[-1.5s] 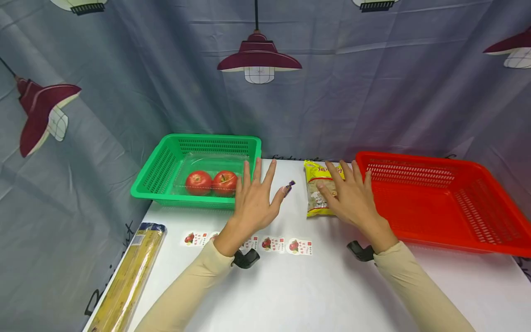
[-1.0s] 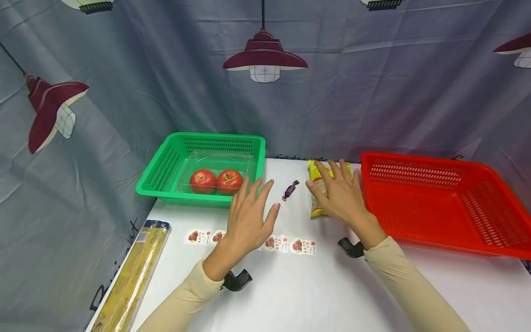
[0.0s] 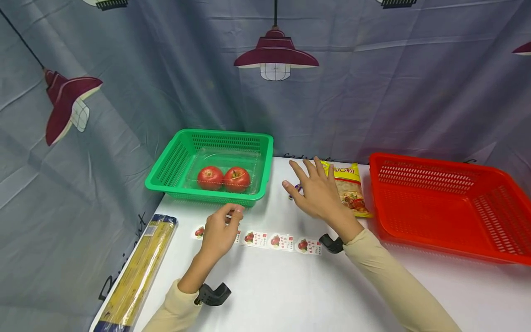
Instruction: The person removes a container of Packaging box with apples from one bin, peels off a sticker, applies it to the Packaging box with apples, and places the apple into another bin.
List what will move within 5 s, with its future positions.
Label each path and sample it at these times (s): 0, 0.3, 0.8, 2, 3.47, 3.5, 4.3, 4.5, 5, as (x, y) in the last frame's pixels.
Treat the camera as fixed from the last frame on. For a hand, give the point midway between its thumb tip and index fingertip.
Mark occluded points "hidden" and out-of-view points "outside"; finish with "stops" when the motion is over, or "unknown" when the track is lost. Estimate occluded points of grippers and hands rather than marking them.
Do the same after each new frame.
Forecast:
clear plastic box with two apples: (224, 171) (224, 171) (224, 171) (224, 171) (224, 171) (224, 171) (217, 169) stops
left hand: (246, 209) (241, 204) (239, 200) stops

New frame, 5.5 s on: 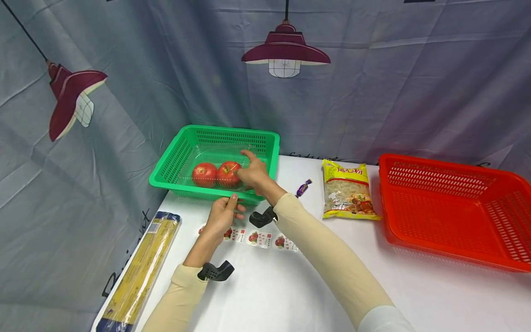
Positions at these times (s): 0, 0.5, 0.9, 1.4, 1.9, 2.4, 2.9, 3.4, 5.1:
clear plastic box with two apples: (217, 166) (218, 166) (217, 166) (217, 164) (216, 162) (218, 160) (219, 159) (226, 163) (277, 186)
right hand: (243, 161) (242, 163) (243, 162) (245, 159) (248, 157) (253, 154) (258, 153) (267, 156) (331, 185)

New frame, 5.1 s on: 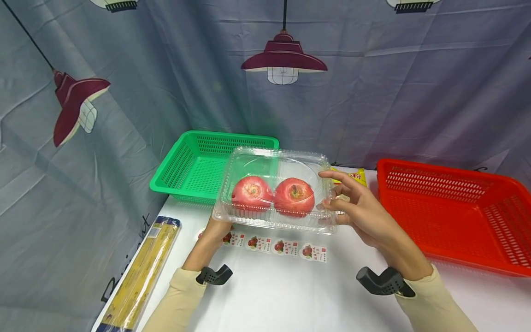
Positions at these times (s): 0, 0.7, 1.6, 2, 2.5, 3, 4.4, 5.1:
clear plastic box with two apples: (275, 190) (292, 226) (301, 265) (304, 276) stops
strip of fruit stickers: (260, 244) (260, 244) (260, 244) (260, 244) (260, 244) (260, 244) (267, 238) (274, 232)
right hand: (328, 188) (344, 225) (350, 266) (353, 281) (352, 287) stops

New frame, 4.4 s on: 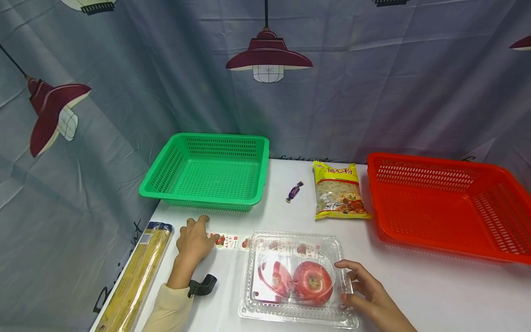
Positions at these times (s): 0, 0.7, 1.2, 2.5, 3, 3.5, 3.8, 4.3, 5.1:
strip of fruit stickers: (254, 243) (254, 241) (257, 237) (264, 220) (279, 223) (281, 222) (285, 225) (286, 225) (289, 228)
single fruit label sticker: hidden hidden hidden (236, 208) (256, 213) (273, 225) (283, 235) (290, 241) (289, 245)
left hand: (217, 227) (218, 218) (217, 214) (232, 202) (257, 207) (279, 225) (288, 232) (295, 238) (289, 232)
right hand: (343, 280) (343, 280) (343, 280) (345, 275) (342, 257) (308, 249) (298, 242) (299, 239) (302, 244)

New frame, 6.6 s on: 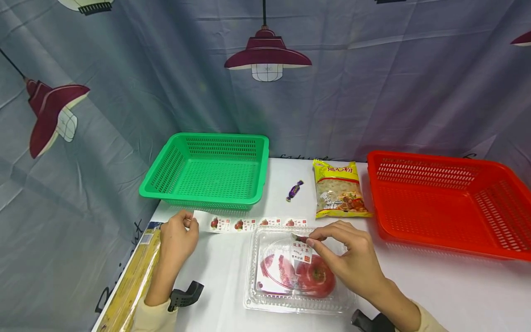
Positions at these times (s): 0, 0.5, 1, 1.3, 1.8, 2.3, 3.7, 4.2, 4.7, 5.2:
single fruit label sticker: (301, 249) (305, 252) (306, 255) stops
left hand: (198, 220) (193, 216) (198, 217) (201, 217) (233, 228) (258, 241) (265, 254) stops
right hand: (315, 243) (318, 247) (318, 248) (319, 248) (318, 242) (318, 242) (317, 254) (315, 255) (306, 259) (306, 283)

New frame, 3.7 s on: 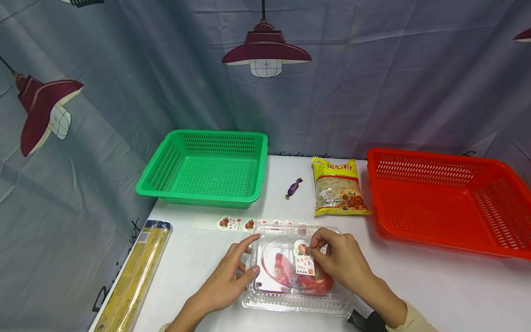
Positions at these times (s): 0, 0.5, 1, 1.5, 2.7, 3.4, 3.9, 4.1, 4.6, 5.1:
clear plastic box with two apples: (299, 269) (298, 269) (298, 269) (298, 269) (303, 269) (313, 260) (328, 239) (333, 231) (367, 209) (400, 193)
single fruit label sticker: (304, 258) (303, 258) (302, 259) (303, 256) (306, 259) (317, 249) (331, 226) (335, 217) (367, 196) (399, 178)
left hand: (264, 253) (264, 253) (264, 253) (265, 252) (264, 257) (269, 244) (281, 221) (287, 212) (316, 189) (346, 173)
right hand: (316, 253) (314, 254) (306, 257) (305, 282) (360, 264) (401, 250) (416, 245) (419, 245) (423, 250) (424, 250)

